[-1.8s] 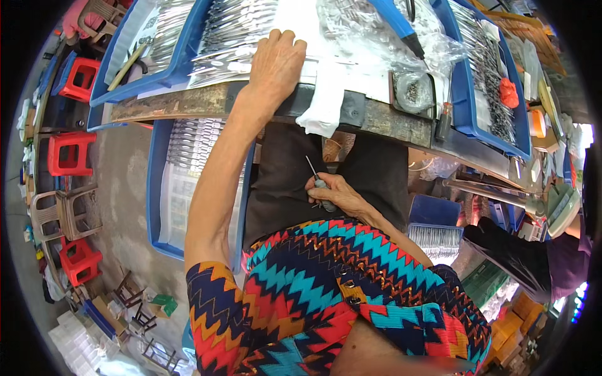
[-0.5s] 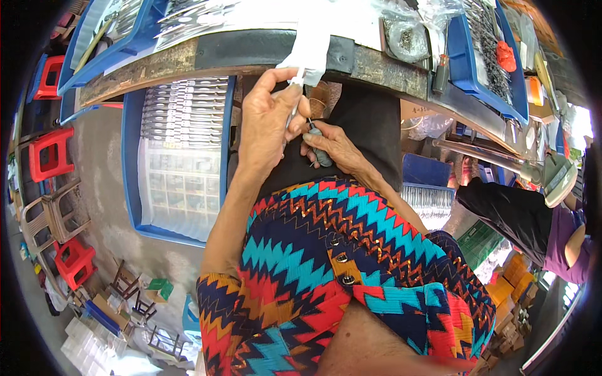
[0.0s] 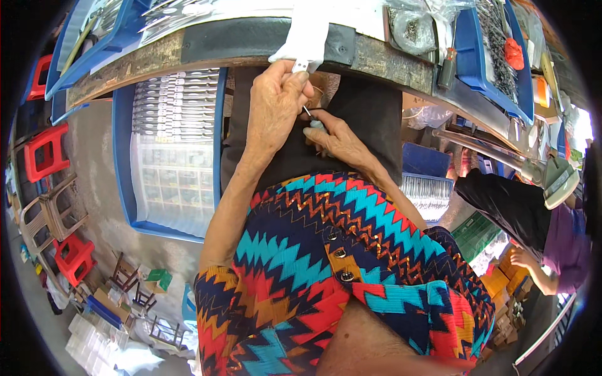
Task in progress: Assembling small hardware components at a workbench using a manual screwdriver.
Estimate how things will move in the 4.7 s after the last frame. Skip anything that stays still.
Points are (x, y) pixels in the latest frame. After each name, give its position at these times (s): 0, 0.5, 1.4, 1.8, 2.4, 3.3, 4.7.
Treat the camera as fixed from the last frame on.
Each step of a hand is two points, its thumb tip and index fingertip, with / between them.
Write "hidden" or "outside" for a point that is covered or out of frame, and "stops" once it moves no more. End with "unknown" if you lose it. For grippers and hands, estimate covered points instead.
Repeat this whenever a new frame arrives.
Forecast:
grey-handled screwdriver: (316, 124) (348, 101) (323, 78) (324, 82) (344, 95) (346, 102) (316, 78)
left hand: (304, 73)/(310, 72) (304, 72)/(310, 75) (312, 78)/(305, 71) (312, 80)/(304, 78) (308, 70)/(303, 66) (306, 70)/(303, 67) (304, 68)/(300, 61)
right hand: (308, 132)/(303, 125) (346, 115)/(342, 93) (347, 111)/(338, 82) (347, 112)/(335, 86) (343, 107)/(337, 84) (349, 99)/(331, 90) (335, 109)/(328, 86)

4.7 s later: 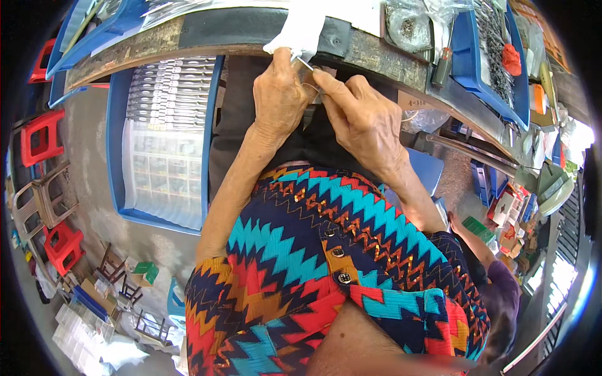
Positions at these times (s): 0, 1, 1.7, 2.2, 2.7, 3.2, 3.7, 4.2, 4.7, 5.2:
grey-handled screwdriver: (310, 69) (335, 90) (328, 86) (334, 98) (339, 94) (339, 114) (337, 115) (322, 125) (307, 108) (315, 109)
silver drawing compass: (294, 56) (304, 56) (299, 55) (300, 57) (299, 52) (294, 57) (301, 60) (254, 102) (275, 111) (282, 114)
left hand: (300, 59)/(296, 52) (303, 69)/(298, 62) (302, 65)/(295, 59) (297, 67)/(295, 64) (302, 62)/(295, 62) (296, 65)/(291, 56) (305, 65)/(308, 59) (256, 82)/(267, 77) (266, 94)/(274, 90) (278, 110)/(282, 107)
right hand: (328, 101)/(322, 77) (336, 94)/(325, 69) (328, 95)/(324, 79) (330, 89)/(322, 79) (341, 79)/(321, 70) (343, 114)/(324, 108) (337, 115)/(324, 109) (319, 133)/(311, 125) (290, 124)/(293, 117) (296, 122)/(300, 114)

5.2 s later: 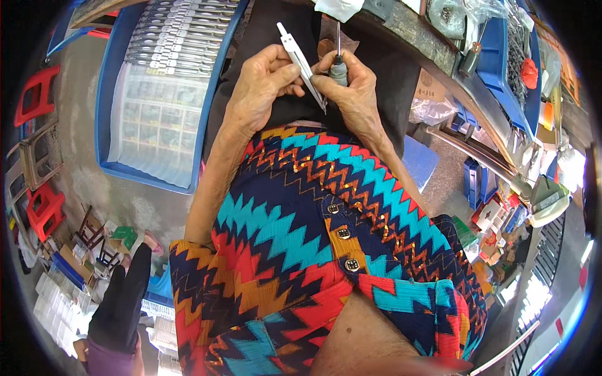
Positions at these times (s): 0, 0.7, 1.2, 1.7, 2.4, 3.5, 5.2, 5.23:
grey-handled screwdriver: (339, 69) (335, 71) (334, 74) (342, 69) (338, 80) (330, 79) stops
silver drawing compass: (302, 68) (298, 70) (299, 72) (297, 66) (281, 58) (284, 60) (153, 34) (144, 38)
left hand: (298, 62)/(303, 61) (307, 78)/(303, 83) (307, 82)/(302, 86) (304, 76)/(300, 80) (284, 63)/(286, 65) (289, 63)/(288, 68) (140, 38)/(149, 30) (130, 43)/(139, 34)
right hand: (315, 78)/(321, 71) (312, 79)/(317, 73) (311, 83)/(317, 77) (319, 78)/(321, 72) (317, 88)/(317, 87) (309, 87)/(313, 87) (310, 83)/(309, 87) (309, 86)/(309, 90)

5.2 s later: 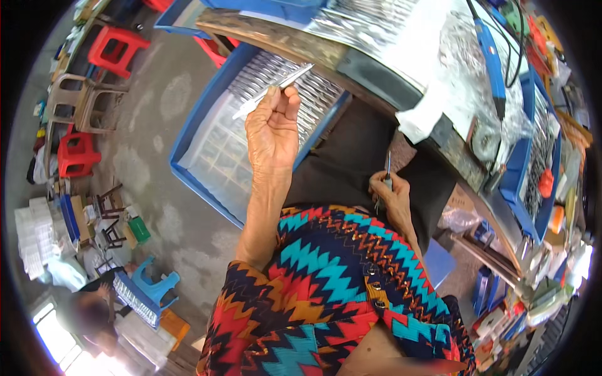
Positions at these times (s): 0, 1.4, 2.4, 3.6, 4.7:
silver drawing compass: (274, 90) (250, 131) (262, 134) (267, 132) hidden
left hand: (268, 91)/(278, 89) (259, 133)/(257, 131) (240, 136)/(244, 130) (242, 113)/(246, 102) (255, 118)/(242, 113)

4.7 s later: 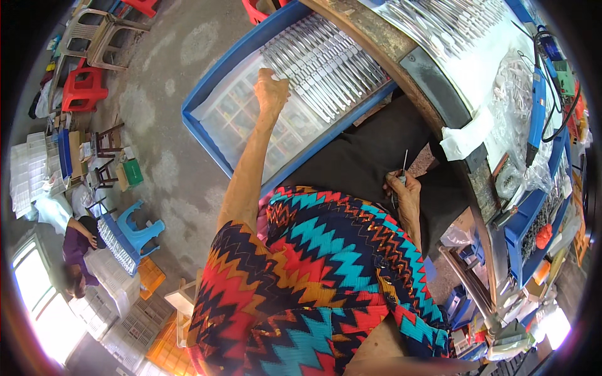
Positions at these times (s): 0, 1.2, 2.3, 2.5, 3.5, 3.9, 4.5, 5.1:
left hand: (285, 81)/(272, 74) (284, 81)/(272, 74) (283, 83)/(271, 76) (281, 84)/(269, 77) (382, 39)/(388, 29) (412, 36)/(432, 33) (416, 32)/(437, 35) (422, 54)/(447, 54)
right hand: (390, 176)/(387, 180) (390, 175)/(387, 179) (387, 176)/(386, 178) (386, 176)/(385, 177) (379, 174)/(385, 176) (378, 174)/(382, 176) unknown

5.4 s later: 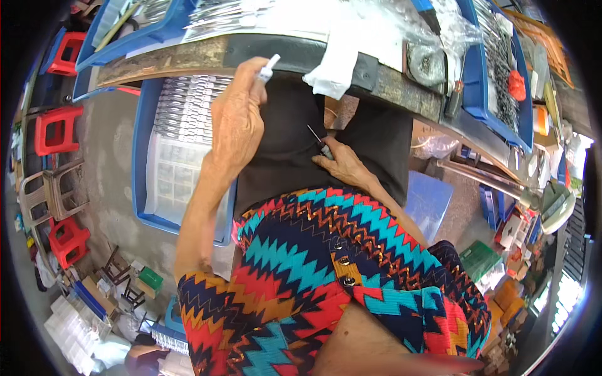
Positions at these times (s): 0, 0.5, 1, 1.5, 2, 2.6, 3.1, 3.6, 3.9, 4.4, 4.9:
grey-handled screwdriver: (325, 150) (341, 151) (373, 134) (365, 126) (368, 126) (352, 113) (369, 125) (357, 123) (361, 128) (354, 124) (352, 120)
silver drawing compass: (263, 77) (324, 93) (324, 91) (324, 92) (328, 93) (332, 97) (331, 94) (323, 90) (327, 96) (323, 91) (320, 86)
left hand: (261, 79)/(272, 64) (328, 93)/(336, 94) (328, 92)/(333, 97) (326, 92)/(327, 102) (330, 99)/(327, 95) (335, 105)/(327, 99) (335, 104)/(326, 98) (325, 96)/(320, 91) (328, 101)/(324, 93) (323, 95)/(320, 88) (322, 88)/(319, 87)
right hand: (317, 159)/(322, 147) (336, 159)/(340, 144) (368, 147)/(370, 130) (361, 139)/(363, 121) (364, 139)/(367, 120) (371, 142)/(363, 116) (368, 136)/(364, 122) (352, 131)/(351, 112) (357, 134)/(353, 118) (353, 128)/(347, 117) (348, 127)/(345, 111)

